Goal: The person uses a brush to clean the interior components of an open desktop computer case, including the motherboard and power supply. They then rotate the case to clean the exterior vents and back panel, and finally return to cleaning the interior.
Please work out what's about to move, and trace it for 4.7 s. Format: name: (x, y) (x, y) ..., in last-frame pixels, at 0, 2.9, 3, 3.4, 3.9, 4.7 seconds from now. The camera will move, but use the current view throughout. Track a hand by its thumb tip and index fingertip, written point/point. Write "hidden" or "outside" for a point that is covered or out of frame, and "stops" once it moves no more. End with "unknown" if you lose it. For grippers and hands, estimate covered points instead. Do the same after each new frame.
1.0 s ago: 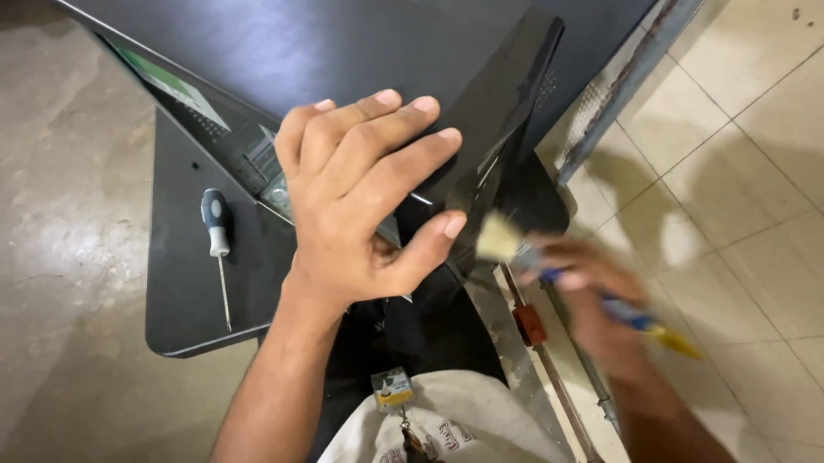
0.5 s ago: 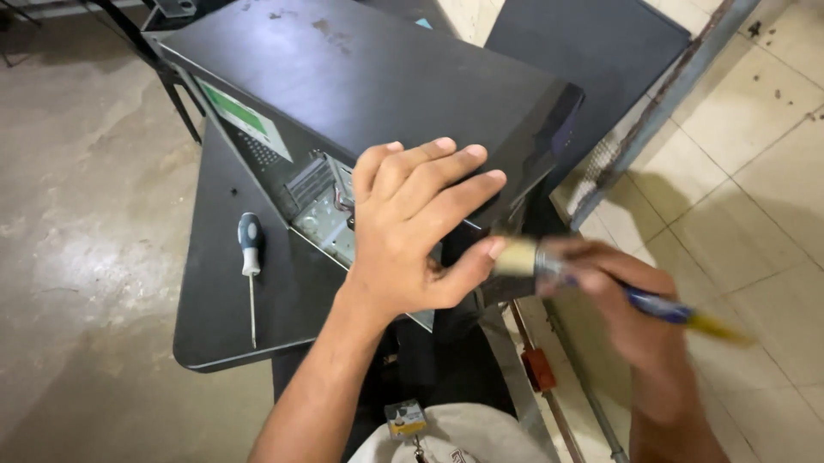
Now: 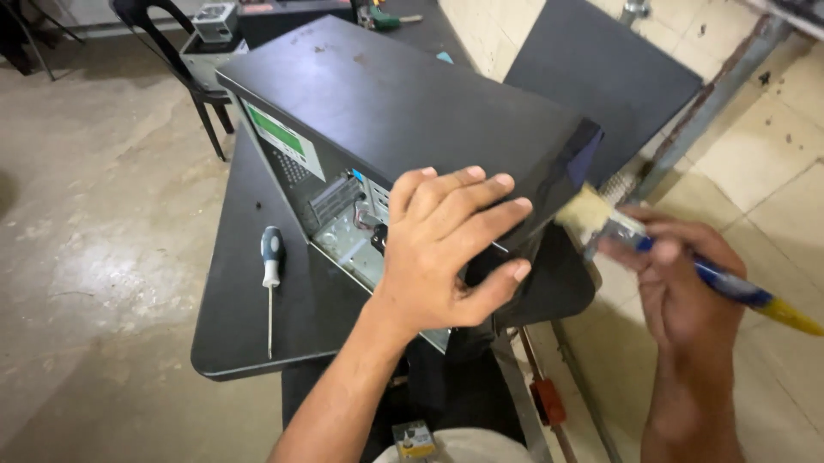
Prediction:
black desktop computer case: (399, 167) (435, 218) (398, 230) (396, 202) (369, 222) (438, 188)
paintbrush with blue and yellow handle: (682, 260) hidden (577, 314) (554, 221) (534, 313) (576, 327)
left hand: (523, 259)/(524, 210) (268, 278)/(253, 264) (275, 281)/(252, 262) (229, 284)/(270, 270) (302, 323)/(302, 320) (432, 343)/(390, 327)

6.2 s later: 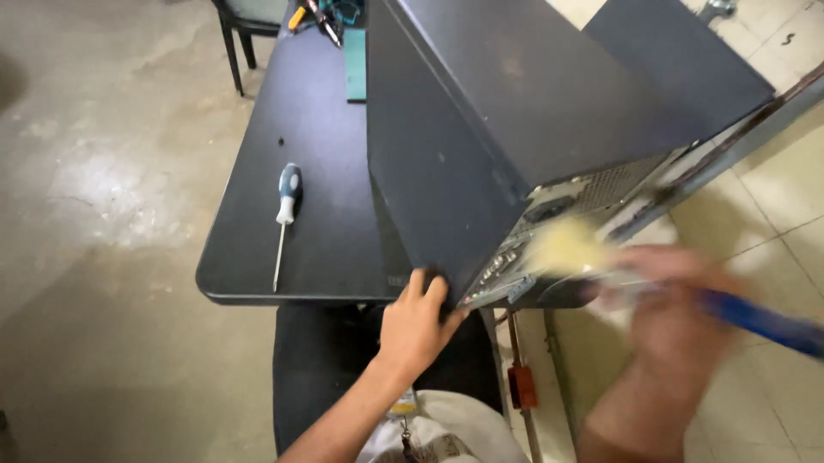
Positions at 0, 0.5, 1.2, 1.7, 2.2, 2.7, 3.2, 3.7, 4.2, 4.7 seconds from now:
black desktop computer case: (515, 141) (531, 147) stops
paintbrush with blue and yellow handle: (695, 296) (559, 314) (516, 365) (522, 358) (521, 365) (514, 366) (516, 335) (500, 358) (508, 370) (578, 354)
left hand: (463, 311)/(436, 297) (456, 332)/(433, 322) (416, 331)/(409, 342) (418, 333)/(411, 343) stops
right hand: (656, 281)/(648, 271) (494, 304)/(523, 328) (491, 343)/(495, 345) (490, 338)/(485, 337) (497, 333)/(491, 322) (479, 329)/(508, 372) (488, 321)/(486, 323) (480, 349)/(478, 340) (492, 345)/(491, 321) (551, 321)/(556, 307)

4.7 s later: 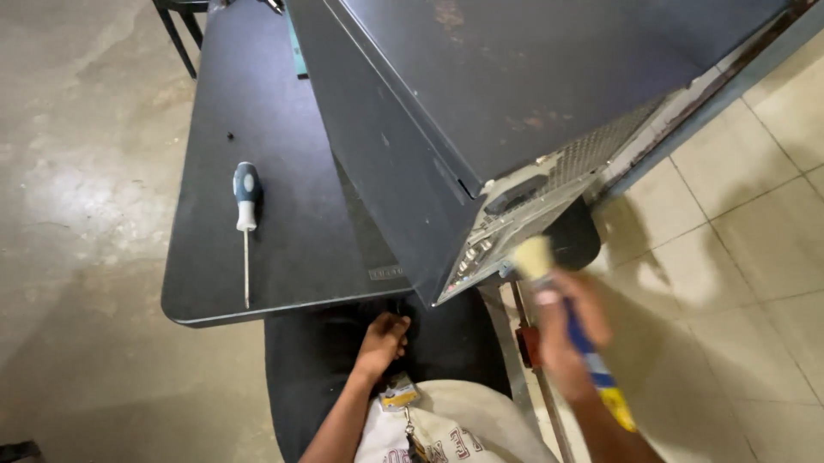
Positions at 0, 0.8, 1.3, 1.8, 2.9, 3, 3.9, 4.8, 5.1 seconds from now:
black desktop computer case: (483, 116) (483, 116) (483, 116) (483, 116) (483, 116) (483, 116) (483, 116) (483, 116) (486, 132)
paintbrush with blue and yellow handle: (572, 328) (489, 354) (534, 346) (474, 373) (531, 353) (500, 356) (545, 354) (483, 353) (474, 351)
left hand: (407, 320)/(408, 326) (407, 317)/(403, 328) (406, 317)/(403, 328) (407, 317)/(404, 327) (411, 320)/(410, 325) (413, 320)/(411, 326) (411, 321)/(409, 326) (446, 309)/(414, 267) (459, 283)/(391, 222)
right hand: (538, 294)/(543, 278) (462, 338)/(450, 329) (499, 323)/(495, 315) (451, 352)/(446, 342) (493, 314)/(489, 311) (475, 325)/(469, 324) (499, 309)/(494, 306) (465, 336)/(461, 282) (460, 342)/(464, 279)

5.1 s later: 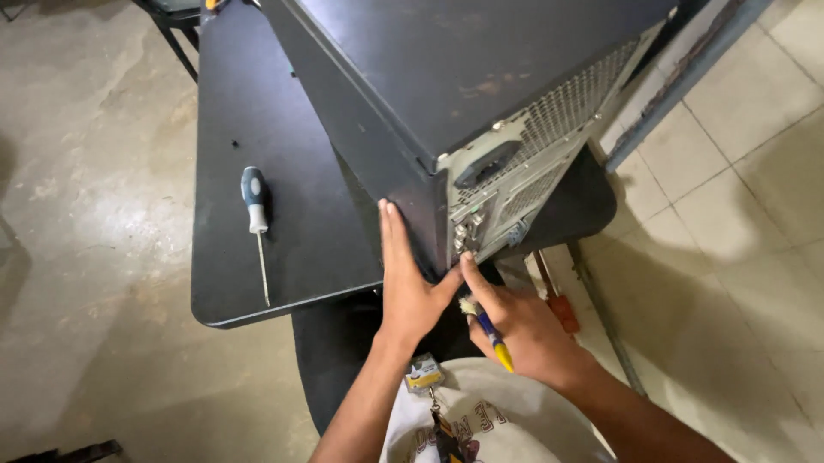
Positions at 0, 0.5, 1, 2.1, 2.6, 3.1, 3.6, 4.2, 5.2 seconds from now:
black desktop computer case: (457, 103) (441, 108) (462, 112) (449, 130) (449, 127) (447, 117) (442, 120) (447, 128) (455, 111)
paintbrush with blue and yellow handle: (485, 328) (474, 333) (571, 328) (659, 291) (592, 293) (564, 297) (527, 410) hidden (549, 291)
left hand: (463, 262)/(386, 209) (451, 269)/(395, 219) (409, 179)/(291, 65) (475, 133)/(452, 81) (476, 134)/(451, 75) (477, 139)/(454, 77) (477, 131)/(457, 75) (474, 125)/(455, 80) (474, 123)/(453, 64)
right hand: (472, 320)/(467, 257) (472, 334)/(458, 261) (513, 291)/(524, 268) (595, 249)/(604, 227) (531, 264)/(522, 239) (499, 272)/(498, 254) (481, 289)/(479, 281) (489, 389)/(507, 381) (550, 295)/(532, 294)

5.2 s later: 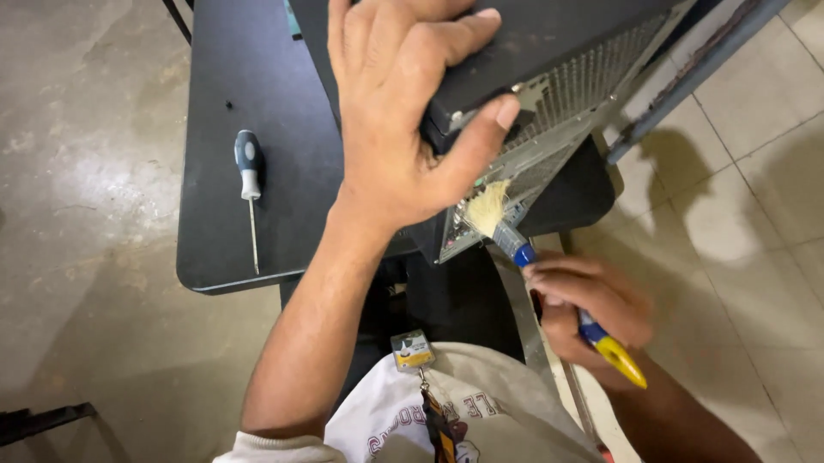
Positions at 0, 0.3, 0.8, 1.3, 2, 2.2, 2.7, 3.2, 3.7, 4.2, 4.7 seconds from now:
black desktop computer case: (483, 84) (477, 82) (466, 89) (470, 77) (486, 80) (500, 84) (543, 66) (535, 65) (526, 63) stops
paintbrush with blue and yellow handle: (551, 280) (523, 292) (503, 308) (512, 298) (594, 277) (494, 311) (527, 295) (523, 312) (471, 316) (473, 314) (485, 308)
left hand: (504, 98)/(486, 32) (504, 99)/(483, 34) (502, 100)/(484, 37) (503, 106)/(487, 33) (505, 112)/(486, 38) (514, 111)/(496, 40) (519, 104)/(488, 40) (513, 99)/(485, 36) (517, 95)/(490, 44) (519, 95)/(493, 46) (518, 91)/(496, 48)
right hand: (551, 285)/(534, 283) (490, 271)/(480, 258) (481, 292)/(469, 279) (482, 278)/(473, 272) (559, 236)/(554, 239) (462, 293)/(447, 289) (489, 286)/(486, 283) (488, 281)/(485, 241) (466, 296)/(460, 236) (481, 316)/(456, 234) (467, 295)/(459, 235)

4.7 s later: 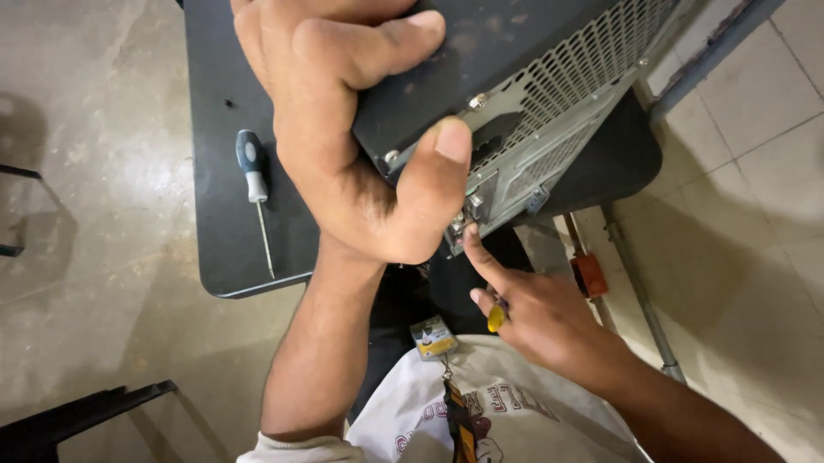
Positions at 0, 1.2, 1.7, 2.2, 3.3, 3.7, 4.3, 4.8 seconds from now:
black desktop computer case: (463, 77) (434, 56) (430, 46) (387, 31) (362, 106) (389, 63) (286, 96) (175, 115)
paintbrush with blue and yellow handle: (500, 310) (595, 312) (670, 184) (715, 335) outside (615, 193) (395, 287) outside
left hand: (445, 124)/(425, 53) (444, 140)/(430, 56) (447, 137)/(431, 63) (433, 131)/(434, 41) (406, 154)/(408, 66) (128, 226)/(180, 90) outside (107, 238)/(91, 173)
right hand: (480, 296)/(467, 230) (542, 293)/(532, 290) (636, 154)/(618, 148) (632, 300)/(600, 266) outside/(807, 17) (579, 149)/(571, 166) (371, 290)/(335, 252) outside

